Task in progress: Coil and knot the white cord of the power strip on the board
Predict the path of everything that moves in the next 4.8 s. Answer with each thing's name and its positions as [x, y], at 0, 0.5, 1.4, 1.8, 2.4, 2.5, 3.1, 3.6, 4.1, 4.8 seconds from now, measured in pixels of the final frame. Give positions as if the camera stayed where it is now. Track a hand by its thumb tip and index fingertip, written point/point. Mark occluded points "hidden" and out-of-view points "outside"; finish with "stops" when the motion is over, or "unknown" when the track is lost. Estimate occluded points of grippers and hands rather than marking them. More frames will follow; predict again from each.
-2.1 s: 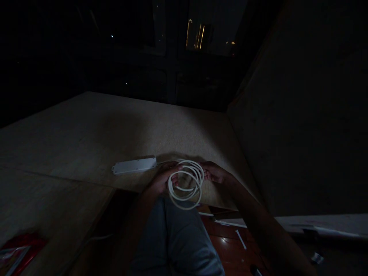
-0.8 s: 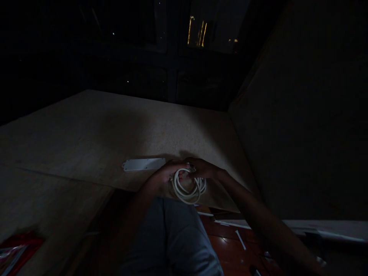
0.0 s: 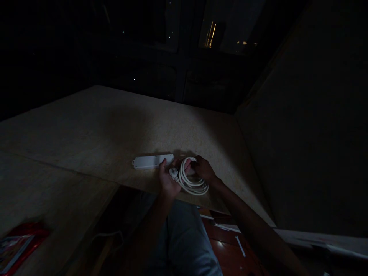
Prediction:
white power strip with cord: [153, 161] [153, 161] [155, 161] [159, 161] [176, 158] [187, 153] [233, 153] [236, 154] [242, 155] [248, 155]
left hand: [167, 159]/[177, 159] [164, 166]/[176, 165] [185, 159]/[181, 169] [190, 159]/[185, 169] [199, 169]/[195, 171] [207, 169]/[202, 171] [239, 178]/[235, 172] [236, 177]/[236, 167] [241, 179]/[238, 164] [228, 165]/[227, 154]
right hand: [192, 162]/[191, 163] [191, 162]/[191, 163] [194, 172]/[193, 168] [197, 173]/[197, 171] [212, 174]/[213, 175] [222, 178]/[221, 179] [253, 194]/[253, 198] [248, 192]/[251, 194] [246, 194]/[248, 198] [257, 194]/[253, 194]

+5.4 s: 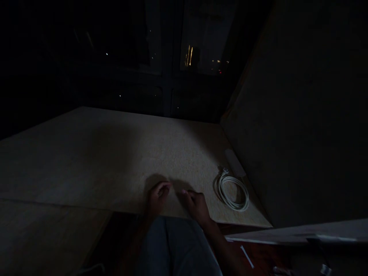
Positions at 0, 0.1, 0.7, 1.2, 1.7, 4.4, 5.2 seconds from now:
white power strip with cord: [235, 163] [235, 163] [235, 163] [235, 163] [235, 163] hidden [171, 159]
left hand: [168, 186]/[171, 185] [168, 186]/[170, 185] [163, 185]/[164, 181] [164, 185]/[165, 182] [163, 185]/[166, 183] [166, 185]/[165, 184] [166, 189]/[162, 180]

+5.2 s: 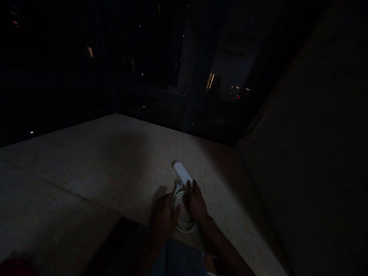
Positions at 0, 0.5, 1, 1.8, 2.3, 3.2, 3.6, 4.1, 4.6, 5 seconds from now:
white power strip with cord: [183, 174] [152, 169] [149, 168] [154, 167] [155, 168] [153, 165] [152, 165] stops
left hand: [175, 205]/[172, 194] [153, 196]/[151, 188] [166, 193]/[165, 184] [196, 211]/[196, 200] [182, 211]/[188, 199] [156, 187]/[160, 190] [170, 200]/[167, 182] [182, 201]/[182, 186] [208, 207]/[211, 184] [202, 190]/[202, 181]
right hand: [187, 196]/[188, 181] [159, 184]/[160, 170] [165, 210]/[165, 189] [211, 193]/[203, 193] [241, 185]/[235, 194] unknown

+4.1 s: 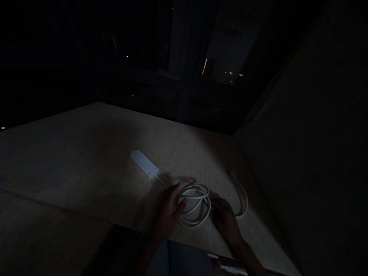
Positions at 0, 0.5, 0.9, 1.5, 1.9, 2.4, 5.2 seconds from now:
white power strip with cord: [144, 163] [144, 163] [143, 163] [140, 162] [139, 161] [140, 160] [144, 154]
left hand: [184, 201]/[182, 184] [212, 205]/[215, 180] [204, 186]/[203, 176] [185, 171]/[174, 173] [173, 165]/[167, 175] [176, 171]/[174, 178] [185, 178]/[184, 166]
right hand: [211, 208]/[206, 204] [218, 206]/[213, 206] [219, 203]/[216, 203] [225, 200]/[222, 198] unknown

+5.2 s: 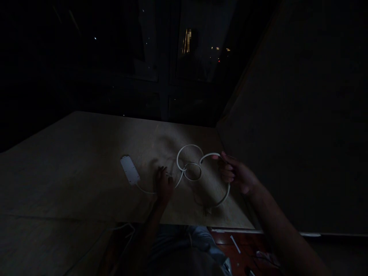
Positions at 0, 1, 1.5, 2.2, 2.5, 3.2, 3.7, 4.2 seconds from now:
left hand: [171, 177]/[169, 168] [175, 165]/[178, 168] [164, 167]/[166, 167] [165, 167]/[167, 162] [161, 175]/[163, 168] [162, 191]/[167, 190] [158, 179]/[153, 175] unknown
right hand: [221, 154]/[215, 159] [203, 169]/[200, 170] [219, 165]/[221, 170] [211, 200]/[207, 187] unknown

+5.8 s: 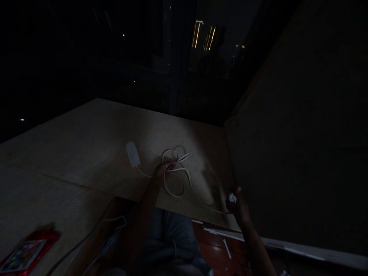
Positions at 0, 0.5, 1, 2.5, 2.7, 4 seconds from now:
right hand: [237, 188]/[224, 191] [198, 190]/[204, 177] [199, 184]/[201, 178] [174, 159]/[175, 150] [175, 158]/[177, 149] [266, 136]/[289, 119]

